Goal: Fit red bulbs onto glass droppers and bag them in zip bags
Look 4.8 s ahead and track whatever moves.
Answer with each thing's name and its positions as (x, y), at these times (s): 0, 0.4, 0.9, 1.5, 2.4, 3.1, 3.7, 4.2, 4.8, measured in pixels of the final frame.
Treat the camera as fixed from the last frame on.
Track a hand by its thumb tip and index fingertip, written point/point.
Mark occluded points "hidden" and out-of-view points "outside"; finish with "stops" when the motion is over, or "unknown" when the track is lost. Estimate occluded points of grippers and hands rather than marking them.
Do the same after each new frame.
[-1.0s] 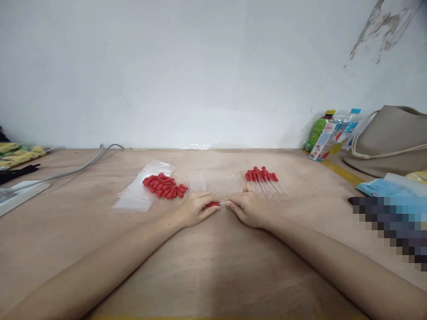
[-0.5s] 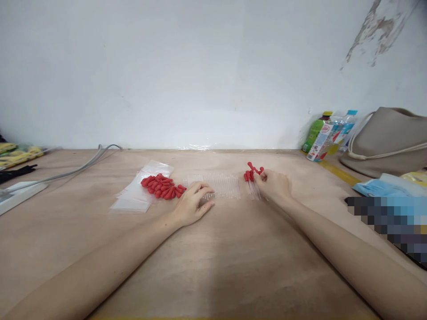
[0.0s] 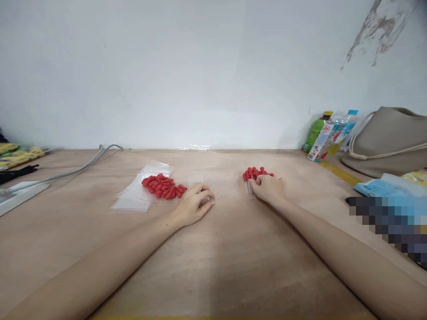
red rubber bulb: hidden hidden hidden (180, 189) (212, 195) (213, 198) (213, 202) (214, 197) (214, 202)
clear glass dropper tube: hidden hidden hidden (238, 179) (226, 193) (225, 199) (224, 201) (224, 197) (224, 202)
left hand: (212, 202)/(215, 199) (213, 201)/(214, 199) (184, 179)/(186, 181) (184, 185)/(184, 189) (214, 198)/(214, 189) (216, 200)/(217, 200) (218, 204)/(218, 204) (216, 200)/(219, 196) (219, 205)/(220, 203)
right hand: (252, 180)/(259, 191) (241, 184)/(244, 189) (246, 185)/(249, 192) (244, 185)/(244, 186) (235, 195)/(235, 196) (233, 200)/(233, 202) (232, 201)/(232, 204) (232, 200)/(226, 200) (228, 201)/(228, 206)

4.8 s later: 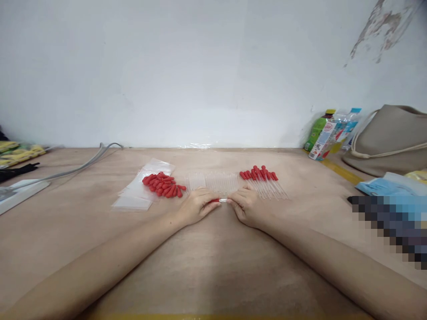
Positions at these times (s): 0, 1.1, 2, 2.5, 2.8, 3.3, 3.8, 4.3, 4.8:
pile of red rubber bulbs: (164, 185) (164, 185) (171, 186) (176, 186) (180, 186) (187, 185) (180, 183) stops
red rubber bulb: hidden hidden hidden hidden hidden (212, 195) (212, 194) (211, 186) (213, 190)
clear glass dropper tube: hidden hidden hidden hidden hidden hidden (244, 175) (238, 177) (226, 189)
left hand: (220, 203)/(221, 202) (217, 201)/(212, 203) (172, 170)/(169, 170) unknown
right hand: (229, 200)/(229, 204) (258, 180)/(254, 180) (236, 194)/(232, 185) (240, 191)/(237, 187) (246, 186)/(244, 187) (248, 185)/(247, 189) (248, 181)/(245, 178) (245, 183)/(239, 181) (234, 192)/(232, 193)

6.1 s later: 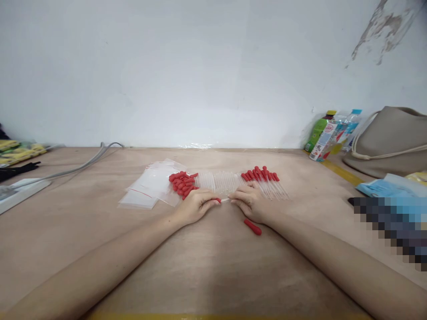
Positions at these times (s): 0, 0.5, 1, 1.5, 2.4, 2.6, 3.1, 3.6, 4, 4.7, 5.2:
red rubber bulb: (253, 228) (253, 228) (253, 228) (253, 228) (253, 228) (253, 228) (245, 234) (221, 193) (206, 188) (214, 191) (215, 193)
clear glass dropper tube: hidden hidden hidden hidden hidden hidden hidden (239, 173) (227, 198) (228, 191) (225, 195)
left hand: (218, 201)/(222, 202) (217, 198)/(221, 193) (220, 203)/(222, 199) (223, 204)/(226, 200) (210, 196)/(211, 192) (213, 197)/(214, 193) (246, 235)/(255, 235) (222, 197)/(228, 190) (208, 191)/(211, 190) (215, 193)/(219, 189) (216, 195)/(219, 194)
right hand: (233, 199)/(230, 201) (234, 198)/(229, 196) (233, 202)/(226, 202) (229, 203)/(224, 204) (261, 179)/(258, 178) (257, 180)/(256, 180) (245, 183)/(248, 189) (245, 182)/(248, 185) (239, 199)/(243, 200) (234, 194)/(236, 196) (232, 198)/(229, 199)

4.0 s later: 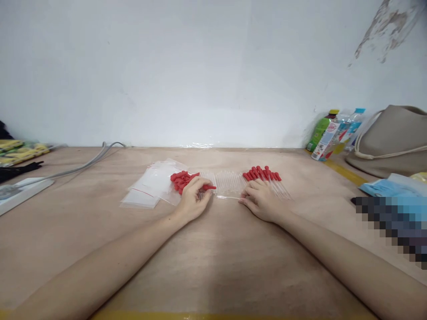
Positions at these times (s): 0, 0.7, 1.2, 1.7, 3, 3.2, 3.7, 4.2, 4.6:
red rubber bulb: (208, 188) (216, 191) (217, 193) (220, 203) (217, 197) (238, 168) hidden hidden hidden
clear glass dropper tube: (229, 197) (230, 190) (226, 195) (229, 203) (226, 201) (245, 177) hidden hidden hidden
left hand: (210, 190)/(212, 189) (217, 193)/(221, 189) (218, 195)/(221, 193) (221, 204)/(225, 204) (219, 201)/(222, 193) (215, 197)/(218, 183) (215, 198)/(218, 195) (205, 190)/(196, 183) (201, 188)/(194, 187)
right hand: (241, 199)/(244, 199) (236, 193)/(238, 195) (233, 197)/(231, 198) (236, 202)/(233, 205) (231, 201)/(227, 204) (247, 182)/(246, 185) (253, 179)/(260, 188) (245, 182)/(250, 191) (246, 181)/(249, 192)

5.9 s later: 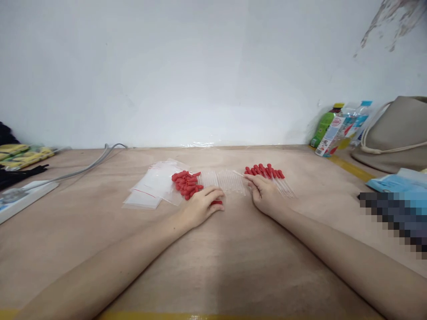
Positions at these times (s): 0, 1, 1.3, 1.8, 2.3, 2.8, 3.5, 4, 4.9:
red rubber bulb: (217, 203) (218, 197) (219, 198) (217, 195) (219, 199) (222, 193) hidden hidden hidden
clear glass dropper tube: (241, 176) (229, 197) (230, 198) (229, 195) (229, 199) (232, 195) hidden hidden hidden
left hand: (224, 206)/(225, 198) (222, 199)/(224, 198) (224, 201)/(225, 201) (222, 199)/(223, 196) (225, 202)/(226, 200) (222, 199)/(221, 190) (208, 190)/(206, 186) (204, 187)/(205, 183) (209, 189)/(214, 185)
right hand: (252, 182)/(244, 177) (238, 198)/(232, 198) (239, 200)/(234, 201) (237, 197)/(235, 199) (235, 198)/(235, 204) (237, 194)/(238, 196) (256, 176)/(263, 185) (249, 179)/(255, 188) (251, 182)/(242, 177)

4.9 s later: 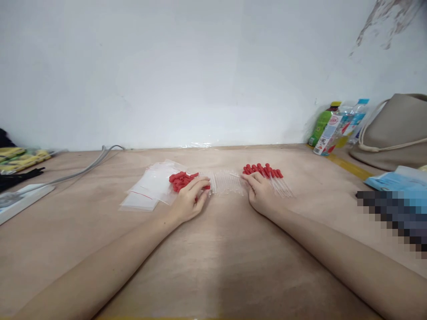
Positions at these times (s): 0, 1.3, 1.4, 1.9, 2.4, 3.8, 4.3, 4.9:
red rubber bulb: (206, 188) (218, 198) (218, 198) (217, 194) (218, 203) hidden hidden hidden
clear glass dropper tube: (237, 176) (228, 198) (229, 198) (228, 195) (227, 202) hidden hidden hidden
left hand: (207, 190)/(211, 186) (219, 199)/(223, 199) (220, 201)/(223, 200) (220, 199)/(223, 192) (224, 206)/(226, 202) (204, 190)/(198, 186) (195, 178)/(195, 177) (194, 180)/(194, 178)
right hand: (248, 182)/(240, 177) (236, 197)/(233, 199) (236, 198)/(234, 199) (236, 198)/(231, 195) (233, 203)/(228, 204) (253, 176)/(263, 189) (245, 176)/(251, 184) (239, 180)/(244, 186)

